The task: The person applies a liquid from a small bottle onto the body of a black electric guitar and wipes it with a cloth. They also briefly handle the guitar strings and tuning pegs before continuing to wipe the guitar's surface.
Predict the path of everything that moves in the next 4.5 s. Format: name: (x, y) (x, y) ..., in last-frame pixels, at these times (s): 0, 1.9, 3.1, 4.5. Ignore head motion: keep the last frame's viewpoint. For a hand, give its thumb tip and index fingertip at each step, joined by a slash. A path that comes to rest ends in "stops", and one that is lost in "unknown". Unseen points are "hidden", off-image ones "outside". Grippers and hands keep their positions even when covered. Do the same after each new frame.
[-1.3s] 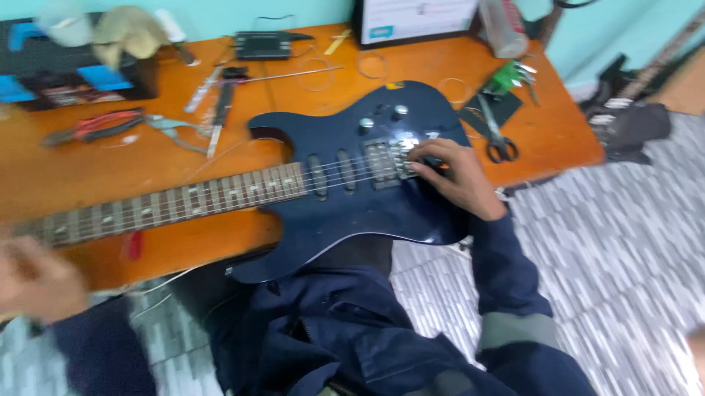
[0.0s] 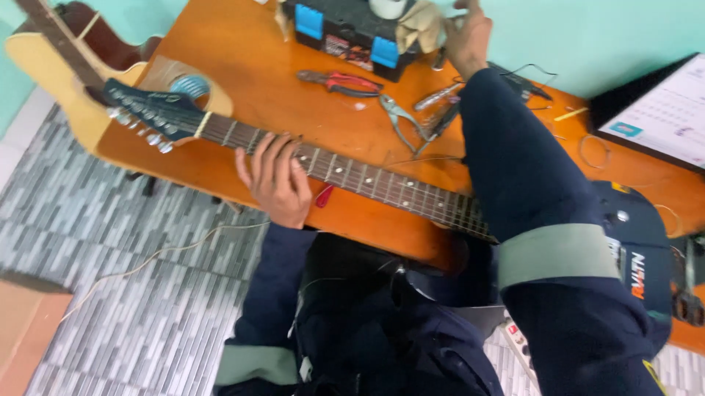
small spray bottle with white nozzle: (442, 55) (453, 363) (513, 340) (490, 314)
clear plastic bottle cap: hidden (468, 358) (442, 335) (364, 282)
left hand: (295, 157)/(300, 145) (516, 386)/(504, 390) (474, 367)/(454, 341) (395, 283)/(385, 287)
right hand: (449, 18)/(457, 6) (471, 334)/(452, 319) (500, 338)/(540, 314) (480, 312)/(500, 293)

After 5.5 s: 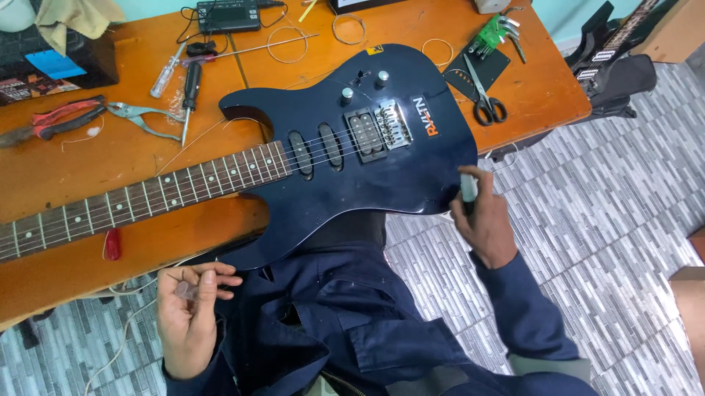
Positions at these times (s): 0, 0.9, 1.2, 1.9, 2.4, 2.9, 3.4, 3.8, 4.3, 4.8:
small spray bottle with white nozzle: (468, 194) (396, 50) (304, 94) (315, 303) (295, 317) (351, 242) (77, 120) (86, 125) (90, 129) (90, 129)
clear plastic bottle cap: (185, 291) (191, 290) (189, 295) (276, 317) (272, 332) (324, 258) (38, 105) (61, 114) stops
beige wiping cloth: (75, 20) (75, 20) (75, 20) (75, 20) (75, 20) (75, 20) (75, 20) (75, 20) (75, 20) (96, 28)
left hand: (207, 271)/(202, 280) (218, 271)/(210, 280) (222, 270)/(215, 281) (323, 307)/(319, 290) (315, 300)/(321, 284) (214, 279)/(199, 257) (139, 267)/(67, 270) (141, 267)/(80, 260) (133, 275)/(81, 260) (127, 280)/(77, 255)
right hand: (456, 197)/(462, 172) (395, 70)/(376, 37) (314, 106)/(296, 84) (320, 296)/(288, 243) (288, 307)/(263, 256) (368, 220)/(328, 231) (111, 137)/(86, 107) (118, 150)/(84, 119) (116, 42)/(91, 10) outside

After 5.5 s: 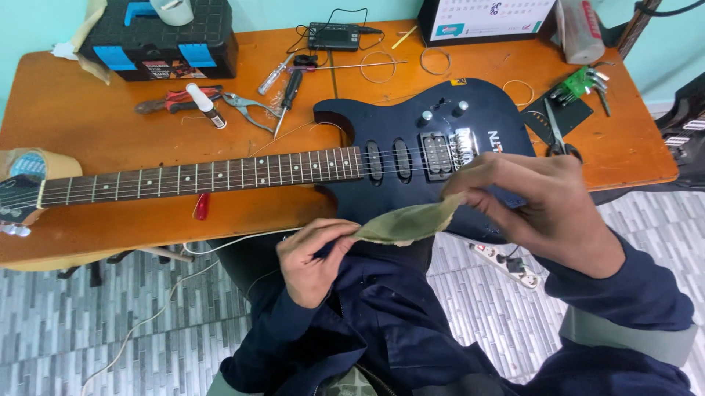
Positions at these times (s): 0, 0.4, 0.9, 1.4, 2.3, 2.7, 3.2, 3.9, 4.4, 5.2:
beige wiping cloth: (408, 222) (409, 243) (377, 207) (368, 206) (375, 209) (449, 203) (458, 222) (501, 207) (496, 201) (448, 224)
left hand: (359, 233)/(356, 228) (336, 262)/(334, 255) (312, 191)/(306, 174) (248, 220)/(279, 211) (241, 217)/(270, 211) stops
right hand: (458, 195)/(451, 196) (486, 225)/(482, 218) (424, 171)/(428, 142) (355, 243)/(368, 194) (328, 256)/(349, 200) (440, 231)/(442, 191) (428, 280)/(446, 232) (505, 227)/(507, 191) (503, 231)/(501, 184) (411, 275)/(431, 219)

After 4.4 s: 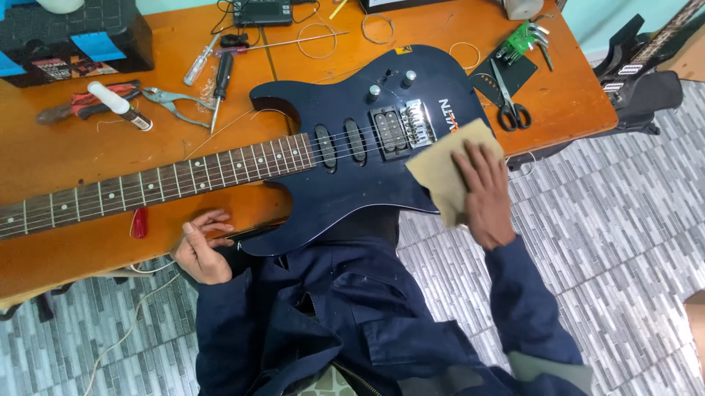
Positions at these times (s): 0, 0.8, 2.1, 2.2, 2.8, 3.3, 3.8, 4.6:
beige wiping cloth: (454, 169) (409, 201) (368, 202) (371, 190) (287, 222) (333, 199) (331, 197) (311, 200)
right hand: (464, 200)/(457, 151) (378, 258)/(391, 197) (346, 275)/(347, 204) (342, 254)/(343, 187) (274, 304)/(259, 226) (308, 252)/(320, 186) (314, 259)/(311, 189) (294, 266)/(300, 187)

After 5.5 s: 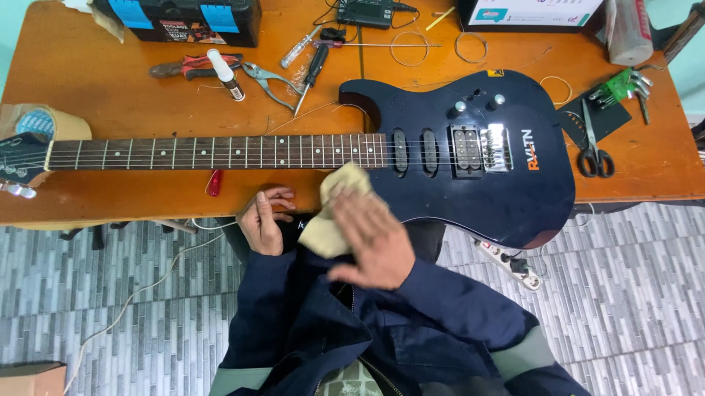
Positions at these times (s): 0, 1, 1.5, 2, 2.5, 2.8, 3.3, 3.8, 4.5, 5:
beige wiping cloth: (339, 210) (397, 215) (379, 204) (376, 203) (449, 189) (459, 197) (444, 191) (367, 218) (485, 200) (364, 214)
right hand: (323, 280)/(330, 206) (384, 277)/(388, 213) (365, 260)/(369, 202) (354, 256)/(369, 202) (395, 227)/(440, 173) (402, 237)/(453, 182) (398, 220)/(448, 162) (336, 316)/(329, 230) (442, 227)/(471, 191) (322, 284)/(321, 216)

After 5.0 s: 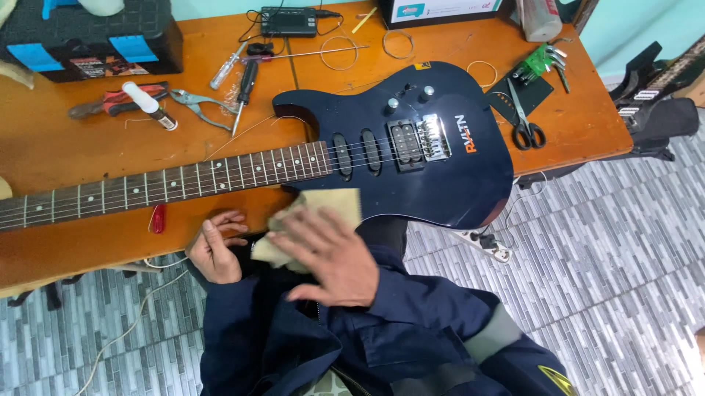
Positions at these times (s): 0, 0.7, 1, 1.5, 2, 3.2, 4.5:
beige wiping cloth: (312, 225) (466, 180) (485, 162) (441, 78) (479, 206) (306, 224) (474, 186)
right hand: (279, 304)/(269, 235) (454, 219)/(461, 167) (475, 201)/(472, 148) (440, 74)/(435, 51) (489, 276)/(470, 206) (298, 320)/(279, 232) (460, 212)/(462, 169)

